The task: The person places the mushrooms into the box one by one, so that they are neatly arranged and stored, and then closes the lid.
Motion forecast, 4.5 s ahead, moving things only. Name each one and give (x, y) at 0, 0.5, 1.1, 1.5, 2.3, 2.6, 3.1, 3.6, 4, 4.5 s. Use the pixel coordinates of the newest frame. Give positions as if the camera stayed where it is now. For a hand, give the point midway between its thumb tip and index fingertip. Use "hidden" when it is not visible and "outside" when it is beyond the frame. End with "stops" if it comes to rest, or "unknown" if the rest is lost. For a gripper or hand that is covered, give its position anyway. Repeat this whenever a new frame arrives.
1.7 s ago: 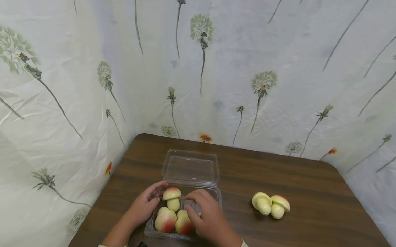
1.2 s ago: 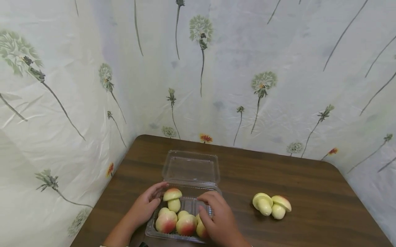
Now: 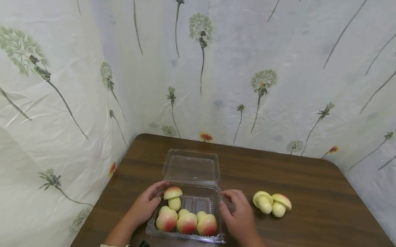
yellow toy mushroom with red-tinted cap: (264, 202) (264, 202) (264, 202) (264, 202) (259, 197) (256, 195) (251, 195) (247, 194) (245, 193) (243, 192)
right hand: (228, 195) (236, 195) (249, 192) (256, 192) (260, 196) (259, 195) (254, 194) (252, 194) (250, 194) (248, 194)

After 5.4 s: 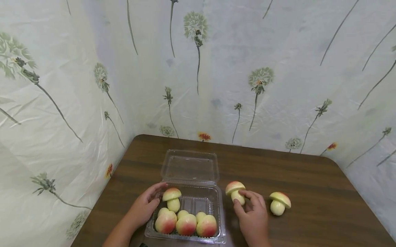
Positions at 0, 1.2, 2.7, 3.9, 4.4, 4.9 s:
yellow toy mushroom with red-tinted cap: (236, 192) (224, 194) (214, 196) (205, 194) (201, 192) (197, 189)
right hand: (243, 194) (231, 197) (221, 200) (212, 199) (208, 197) (206, 194)

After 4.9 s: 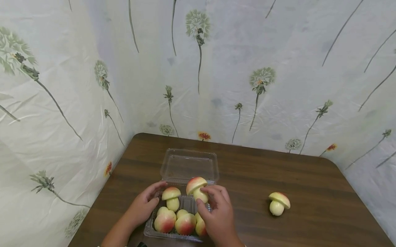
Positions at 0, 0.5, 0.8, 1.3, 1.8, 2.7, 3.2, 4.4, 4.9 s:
yellow toy mushroom with red-tinted cap: (197, 189) (194, 188) (193, 189) (192, 190) (191, 193) (190, 197) stops
right hand: (206, 194) (202, 193) (201, 193) (200, 193) (198, 195) (197, 197) (196, 199) (199, 202) (197, 204)

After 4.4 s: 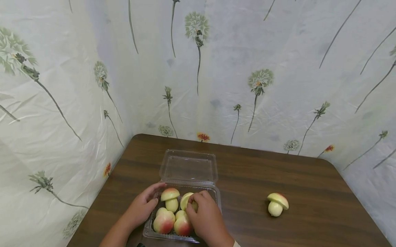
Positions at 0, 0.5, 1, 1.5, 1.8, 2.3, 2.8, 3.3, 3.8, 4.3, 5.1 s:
right hand: (197, 203) (196, 204) (196, 202) (195, 202) (196, 202) (199, 203) (207, 203) (216, 203) (221, 204) (229, 209) (237, 210)

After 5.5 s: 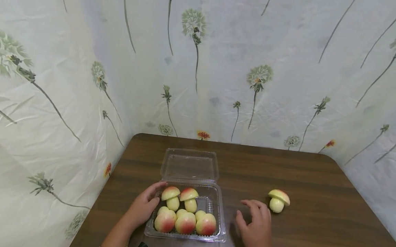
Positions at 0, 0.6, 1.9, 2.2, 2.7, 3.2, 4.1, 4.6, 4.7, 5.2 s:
yellow toy mushroom with red-tinted cap: (278, 200) (278, 200) (278, 200) (278, 200) (277, 200) (278, 199) (273, 199) (271, 199) stops
right hand: (246, 204) (259, 200) (279, 195) (283, 195) (281, 195) (283, 195) (278, 194) (276, 194) stops

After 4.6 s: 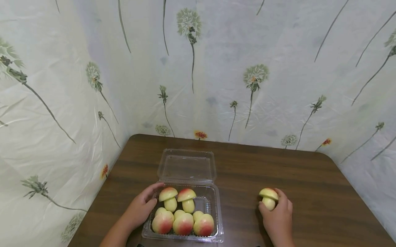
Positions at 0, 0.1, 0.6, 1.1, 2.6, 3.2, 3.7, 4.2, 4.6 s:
yellow toy mushroom with red-tinted cap: (269, 198) (268, 198) (266, 199) (265, 198) (254, 200) (250, 201) (246, 201) (239, 203) (235, 203)
right hand: (274, 193) (274, 193) (271, 193) (270, 193) (259, 194) (256, 195) (251, 195) (244, 197) (240, 198)

